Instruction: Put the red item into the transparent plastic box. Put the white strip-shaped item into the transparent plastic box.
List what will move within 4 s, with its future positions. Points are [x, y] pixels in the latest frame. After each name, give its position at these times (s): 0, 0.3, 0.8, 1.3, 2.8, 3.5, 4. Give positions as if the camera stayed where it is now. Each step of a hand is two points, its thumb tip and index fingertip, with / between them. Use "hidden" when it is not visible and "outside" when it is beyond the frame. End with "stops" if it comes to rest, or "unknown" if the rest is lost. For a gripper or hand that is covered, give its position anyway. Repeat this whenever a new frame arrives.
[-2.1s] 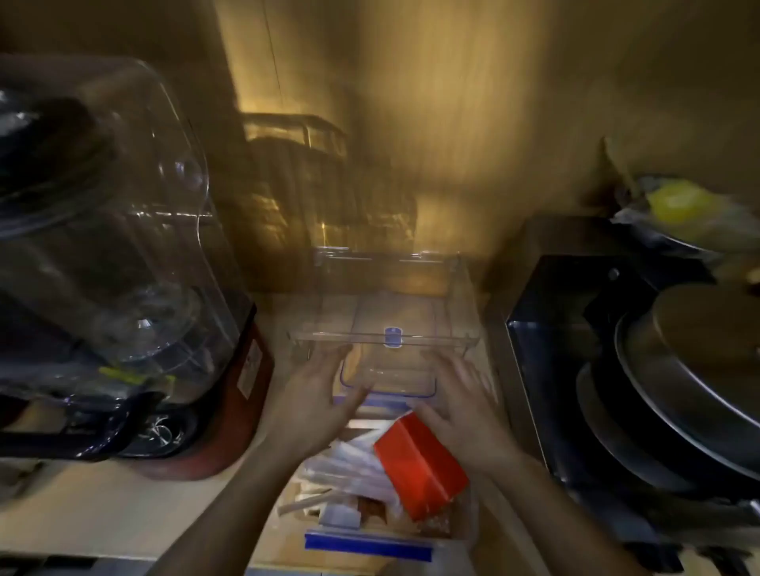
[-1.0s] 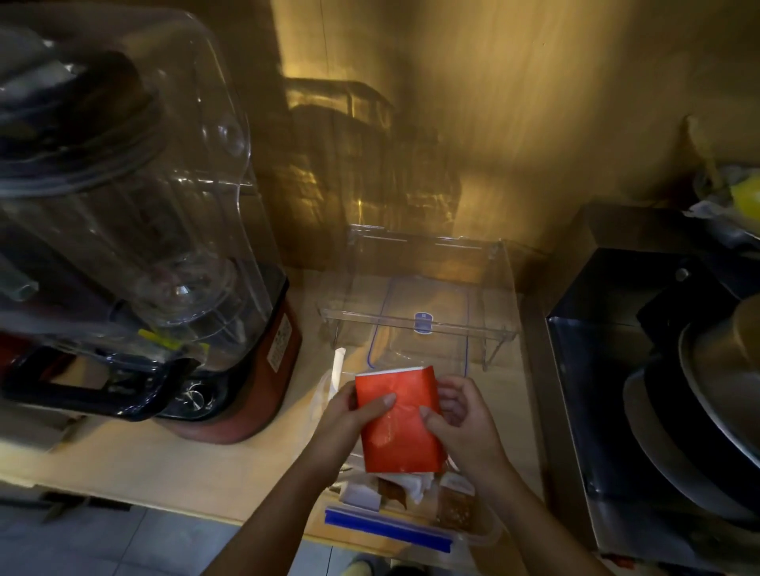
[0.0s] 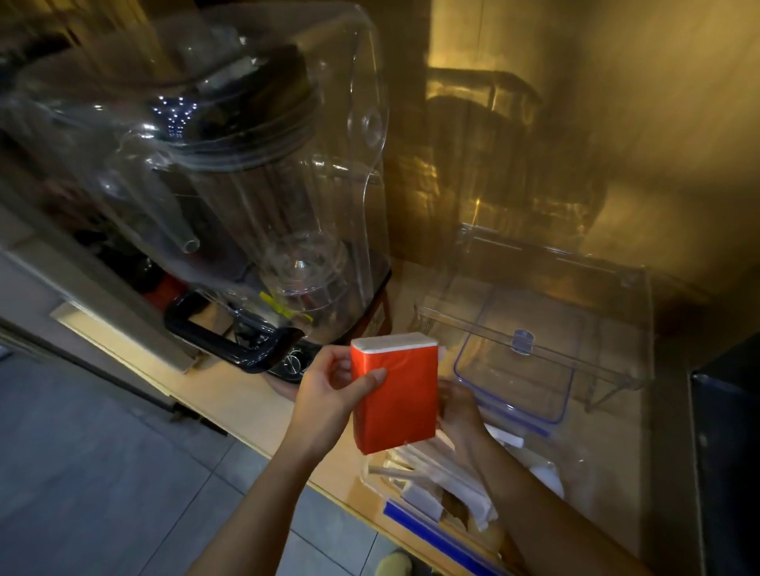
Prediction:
red tissue pack: [395, 393] [399, 377] [416, 395] [450, 401] [458, 437] [443, 429] [441, 426]
bunch of white wrapped straws: [445, 473] [445, 473] [465, 486] [454, 486] [485, 519] [485, 519] [479, 517]
single white wrapped straw: [453, 412] [463, 424] [554, 563] stops
left hand: [381, 374]/[367, 354] [383, 358]/[367, 336] [406, 371]/[387, 351] [443, 407]/[438, 362] [459, 447]/[462, 397] [454, 466]/[464, 416] [457, 466]/[465, 429]
right hand: [424, 387]/[411, 390] [454, 413]/[467, 429] [448, 478]/[452, 408] [460, 506]/[455, 479] [469, 432]/[472, 427] [460, 460]/[455, 442] [481, 485]/[471, 477]

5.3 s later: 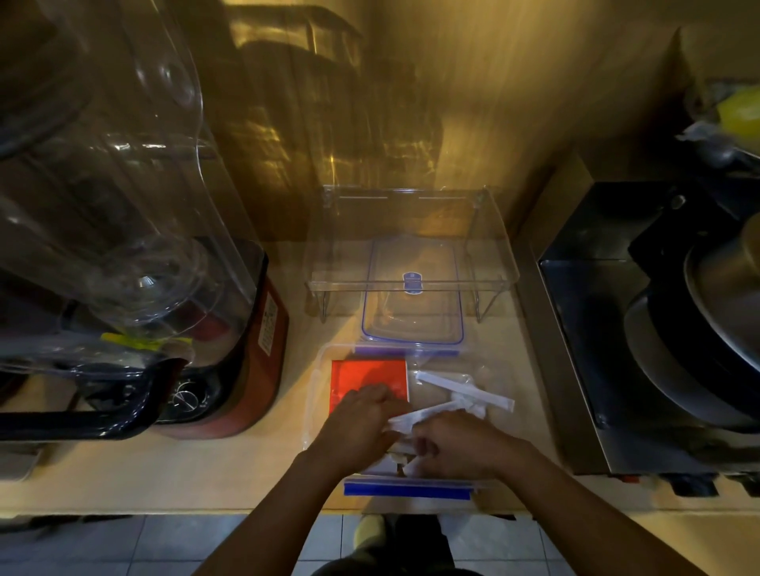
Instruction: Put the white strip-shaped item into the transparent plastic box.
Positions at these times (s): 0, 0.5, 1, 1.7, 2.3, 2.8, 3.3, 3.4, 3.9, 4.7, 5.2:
bunch of white wrapped straws: [422, 418] [429, 421] [438, 435] [428, 449] [420, 446] [425, 432] [405, 406] [406, 406] [426, 440] [425, 451] [413, 450]
single white wrapped straw: [465, 390] [465, 390] [431, 379] hidden hidden hidden hidden hidden hidden hidden [411, 401]
brown snack packet: hidden hidden hidden hidden hidden hidden [435, 453] [432, 453] [433, 392] [430, 409] [430, 409]
left hand: [400, 427]/[413, 404] [407, 418]/[417, 407] [410, 402]/[421, 414] [408, 440]/[416, 430] [416, 446]/[418, 438] [415, 446]/[425, 417] [396, 422]/[403, 410] [398, 421]/[405, 413] [417, 452]/[415, 434] [423, 465]/[419, 438] [380, 415]/[376, 399]
right hand: [408, 470]/[417, 459] [427, 450]/[421, 430] [471, 410]/[446, 419] [452, 458]/[442, 444] [433, 442]/[429, 412] [433, 437]/[426, 429] [435, 440]/[419, 422] [425, 442]/[407, 413] [450, 387]/[445, 362] [450, 417]/[457, 390] [440, 414]/[434, 410]

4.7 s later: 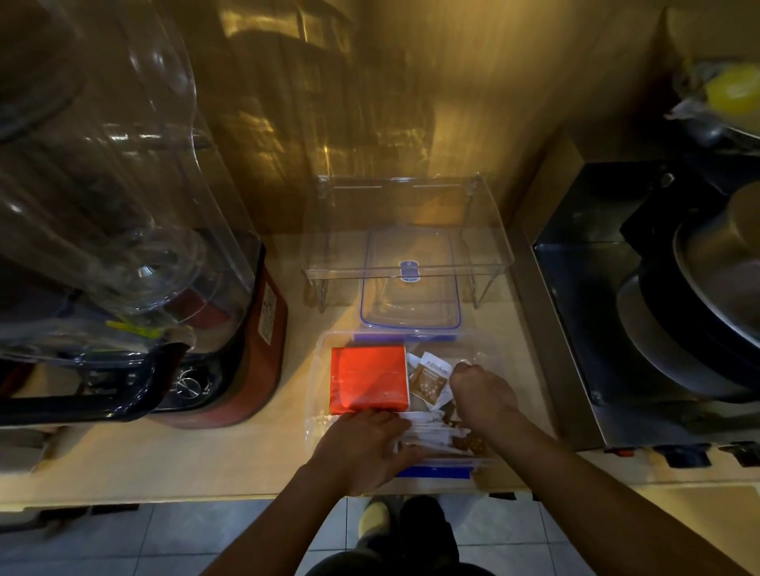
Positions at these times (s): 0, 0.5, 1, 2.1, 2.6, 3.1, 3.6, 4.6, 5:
bunch of white wrapped straws: [425, 432] [414, 432] [420, 432] [407, 435] [387, 444] [377, 450] [382, 442] [417, 443] [414, 443]
white charger block: hidden hidden hidden hidden hidden hidden [418, 447] [437, 382] [437, 382]
left hand: [423, 445]/[419, 420] [380, 398]/[376, 382] [410, 429]/[399, 437] [417, 452]/[410, 428] [389, 474]/[392, 414] [384, 477]/[375, 427] [381, 475]/[375, 426] [412, 479]/[408, 413] [415, 480]/[403, 419]
right hand: [449, 400]/[456, 373] [439, 397]/[433, 393] [451, 406]/[449, 397] [422, 438]/[432, 434] [404, 447]/[394, 416] [398, 443]/[380, 446] [425, 442]/[394, 436] [445, 439]/[438, 440] [440, 439]/[427, 420]

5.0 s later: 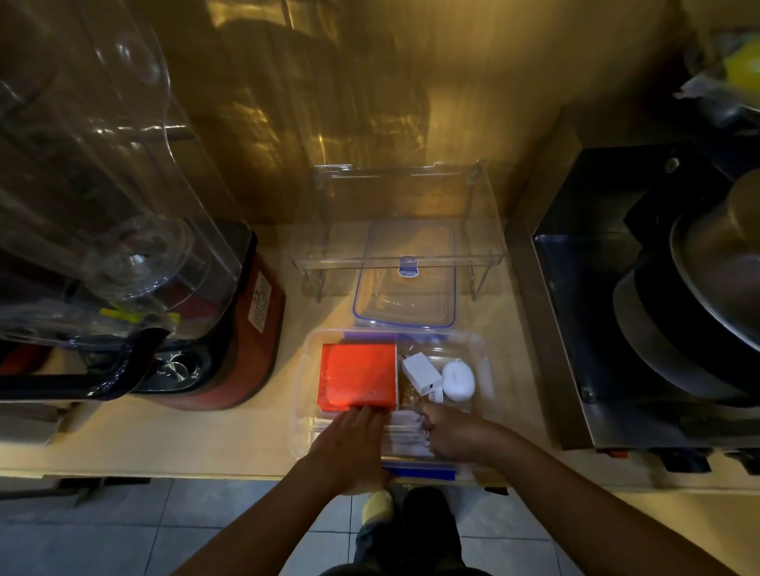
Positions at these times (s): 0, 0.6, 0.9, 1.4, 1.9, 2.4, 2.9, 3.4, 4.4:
white charger block: [422, 373] [422, 373] [422, 373] [422, 373] [422, 373] [422, 373] [421, 373] [424, 372] [459, 444]
left hand: [399, 470]/[392, 410] [411, 473]/[406, 412] [409, 472]/[402, 409] [410, 471]/[407, 419] [410, 467]/[402, 420] [406, 470]/[410, 421] [407, 469]/[402, 427] [415, 474]/[416, 428] [423, 438]/[420, 442]
right hand: [426, 431]/[416, 412] [444, 435]/[440, 431] [432, 423]/[427, 425] [440, 419]/[438, 420] [440, 429]/[438, 431] [430, 427]/[420, 433] [437, 385]/[436, 385] [422, 378]/[427, 356] [434, 418]/[445, 398]

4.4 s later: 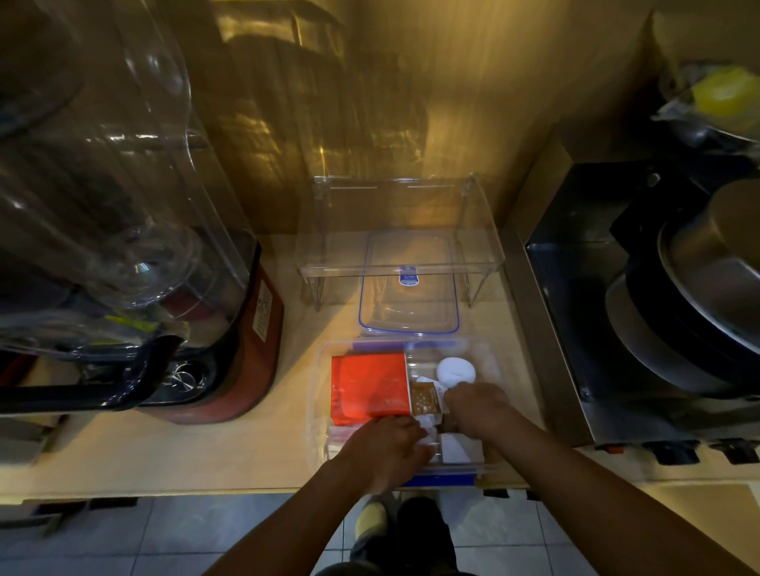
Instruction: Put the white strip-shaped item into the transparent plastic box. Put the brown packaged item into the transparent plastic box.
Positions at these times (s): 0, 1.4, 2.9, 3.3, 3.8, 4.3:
brown snack packet: hidden [438, 380] [419, 409] [423, 399] [427, 397] [445, 411]
brown snack packet: [426, 400] hidden hidden hidden hidden [405, 400]
left hand: [431, 442]/[427, 447] [414, 376]/[421, 377] [430, 362]/[421, 346] [395, 370]/[410, 376] [411, 360]/[438, 374] [400, 384]/[402, 389]
right hand: [439, 422]/[447, 403] [441, 365]/[446, 366] [408, 387]/[396, 379] [420, 376]/[418, 377] [423, 365]/[419, 359] [436, 394]/[439, 395]

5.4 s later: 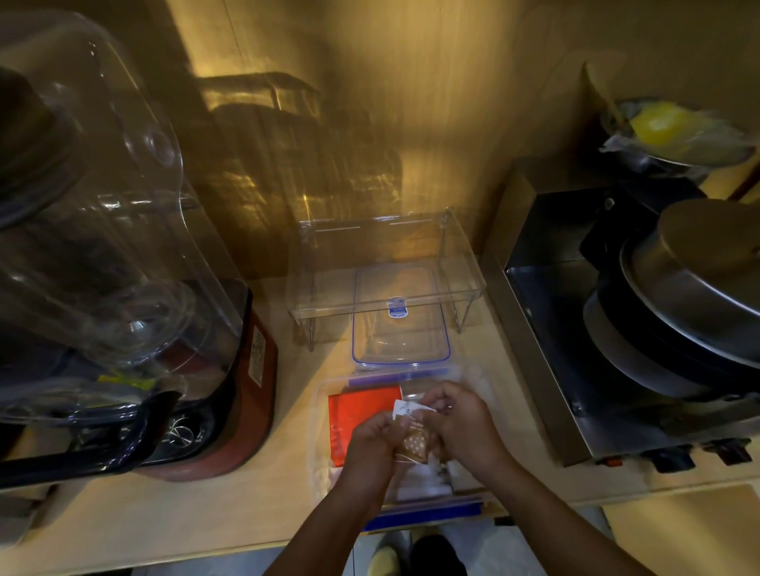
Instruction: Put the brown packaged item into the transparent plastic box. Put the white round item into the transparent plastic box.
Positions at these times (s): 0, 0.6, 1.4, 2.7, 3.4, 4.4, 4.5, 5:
brown snack packet: [414, 437] [417, 453] [453, 395] [465, 456] stops
white charger block: [464, 479] [464, 479] [464, 479] [464, 479] [464, 479] [464, 479] [464, 479] [419, 392]
left hand: [407, 421]/[423, 423] [414, 427]/[423, 431] [447, 454]/[443, 446] [426, 406]/[431, 400] [431, 428]/[432, 412] [399, 418]/[406, 391] [397, 415]/[402, 387] [413, 408]/[412, 374]
right hand: [413, 413]/[421, 406] [420, 431]/[431, 431] [463, 387]/[472, 393] [461, 441]/[457, 440] [449, 426]/[445, 417] [433, 399]/[429, 393] [427, 394]/[426, 382] [424, 403]/[425, 389]

